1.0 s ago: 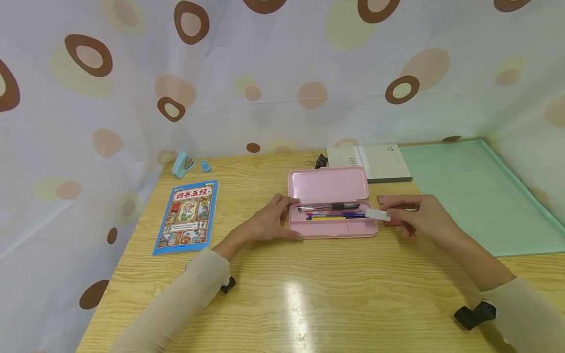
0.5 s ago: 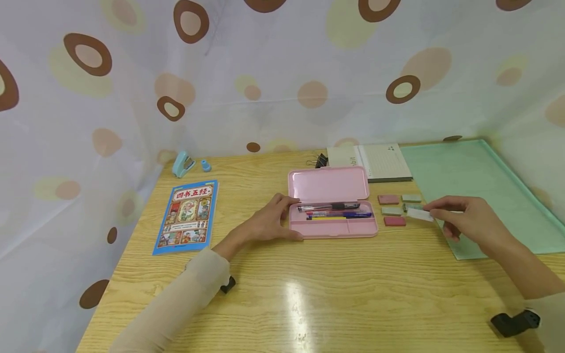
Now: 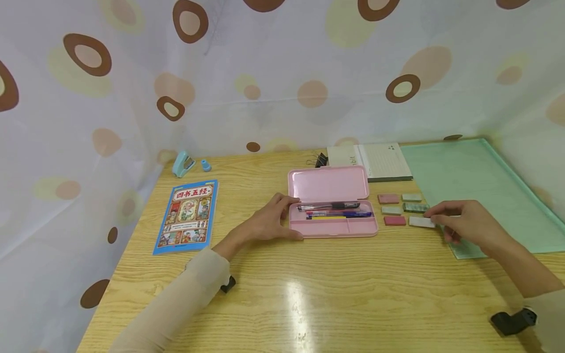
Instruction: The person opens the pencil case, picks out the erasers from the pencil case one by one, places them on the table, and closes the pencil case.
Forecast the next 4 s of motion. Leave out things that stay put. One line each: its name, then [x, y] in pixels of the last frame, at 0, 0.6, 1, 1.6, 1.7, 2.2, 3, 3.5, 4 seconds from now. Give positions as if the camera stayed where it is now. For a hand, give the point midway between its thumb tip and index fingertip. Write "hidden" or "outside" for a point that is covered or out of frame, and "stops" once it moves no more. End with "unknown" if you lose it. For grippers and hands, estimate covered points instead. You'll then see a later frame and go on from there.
pink pencil case: [331, 205] [331, 205] [331, 205] [331, 205] [331, 205] [331, 209] [328, 217] stops
right hand: [429, 214] [429, 208] [404, 188] [372, 167] [371, 163] [364, 173] [337, 217] stops

